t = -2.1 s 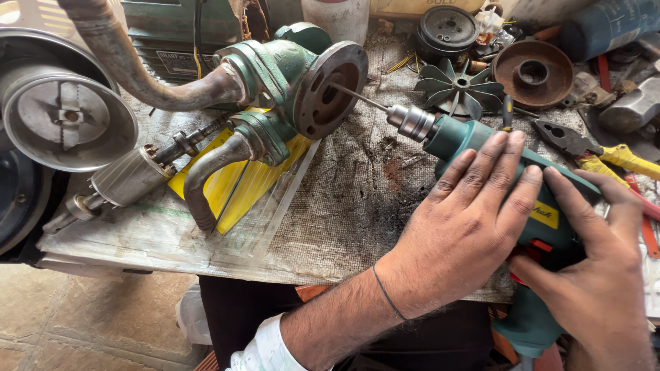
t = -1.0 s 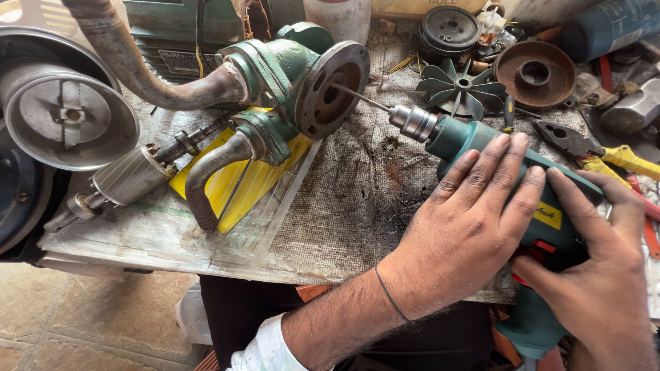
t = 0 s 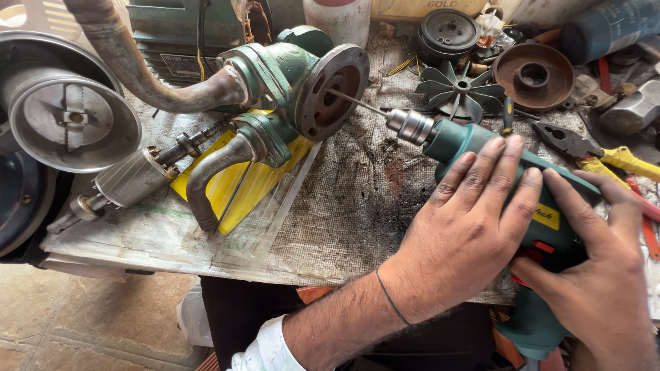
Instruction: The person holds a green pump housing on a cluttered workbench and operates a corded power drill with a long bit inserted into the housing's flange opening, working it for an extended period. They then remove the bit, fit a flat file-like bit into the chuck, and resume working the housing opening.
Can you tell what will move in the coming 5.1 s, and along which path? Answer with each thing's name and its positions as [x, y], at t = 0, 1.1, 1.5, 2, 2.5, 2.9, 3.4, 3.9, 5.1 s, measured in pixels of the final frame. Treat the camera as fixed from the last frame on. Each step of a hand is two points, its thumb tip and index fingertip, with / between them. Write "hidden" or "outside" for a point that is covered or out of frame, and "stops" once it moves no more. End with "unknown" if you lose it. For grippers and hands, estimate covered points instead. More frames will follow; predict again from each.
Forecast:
left hand: [510, 221]/[531, 167] [510, 222]/[530, 167] [510, 223]/[530, 168] [512, 221]/[534, 166] [511, 222]/[535, 166] [511, 227]/[537, 164] [505, 234]/[542, 167] [513, 221]/[556, 162] [506, 227]/[542, 168]

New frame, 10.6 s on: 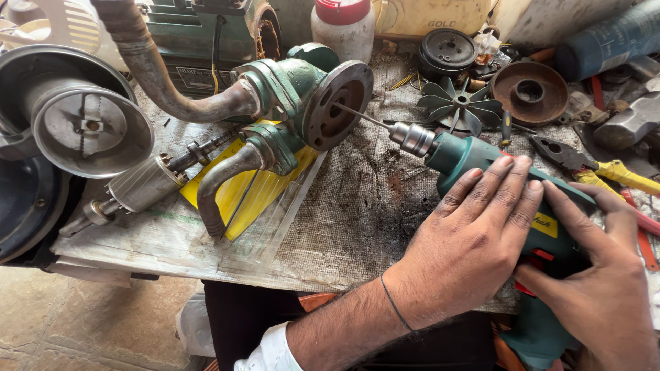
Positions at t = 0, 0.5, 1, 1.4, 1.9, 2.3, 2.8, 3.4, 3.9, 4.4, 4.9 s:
left hand: [510, 236]/[532, 179] [508, 241]/[534, 179] [505, 239]/[531, 181] [500, 243]/[526, 181] [501, 247]/[528, 183] [503, 243]/[527, 182] [505, 247]/[530, 186] [504, 243]/[527, 182] [508, 245]/[529, 185] stops

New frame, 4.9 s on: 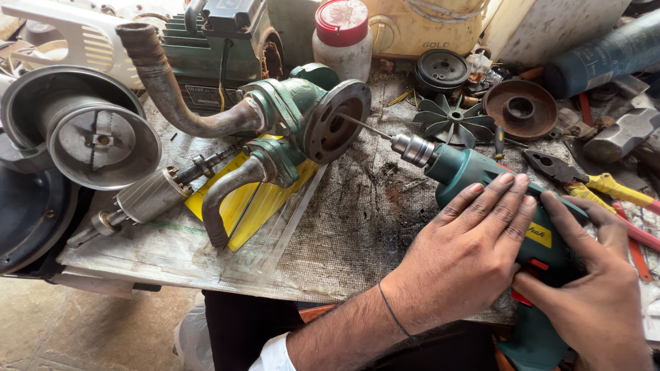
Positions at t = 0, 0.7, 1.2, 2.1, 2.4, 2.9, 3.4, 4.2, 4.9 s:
green corded power drill: [514, 216] [513, 218] [529, 234] [527, 230] stops
left hand: [506, 254]/[524, 197] [499, 260]/[527, 197] [512, 248]/[545, 205] [512, 244]/[534, 202] stops
right hand: [515, 278]/[547, 193] [514, 283]/[544, 197] [531, 298]/[567, 219] [519, 293]/[563, 213] [519, 294]/[563, 213] [522, 292]/[562, 213] [518, 292]/[564, 213] [523, 291]/[565, 212] [524, 294]/[561, 211]

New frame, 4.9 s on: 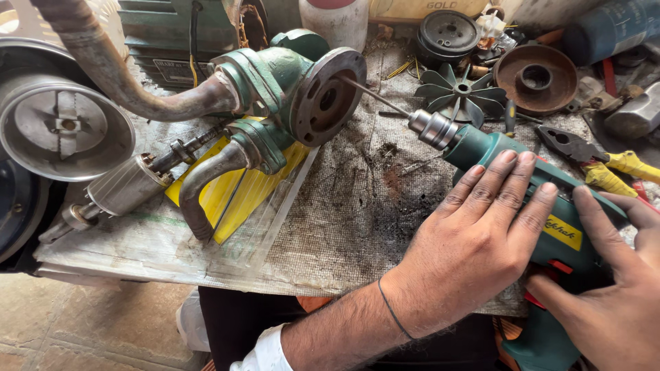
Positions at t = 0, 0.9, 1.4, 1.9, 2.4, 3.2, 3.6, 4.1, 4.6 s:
green corded power drill: [537, 211] [538, 212] [540, 211] [567, 219] [536, 254] [469, 266] [459, 262] [464, 267] [465, 268]
left hand: [522, 230]/[547, 181] [523, 230]/[543, 183] [519, 234]/[549, 183] [552, 278]/[550, 206] [475, 175]/[490, 181] [427, 140]/[436, 162] [406, 145]/[410, 160] [410, 151]/[412, 164] [412, 150]/[413, 164]
right hand: [529, 278]/[574, 192] [531, 278]/[576, 193] [529, 276]/[577, 193] [556, 276]/[618, 208] [548, 314]/[624, 296] [559, 337]/[530, 278] [545, 224]/[562, 213] [512, 215]/[528, 200] [488, 179]/[506, 172]

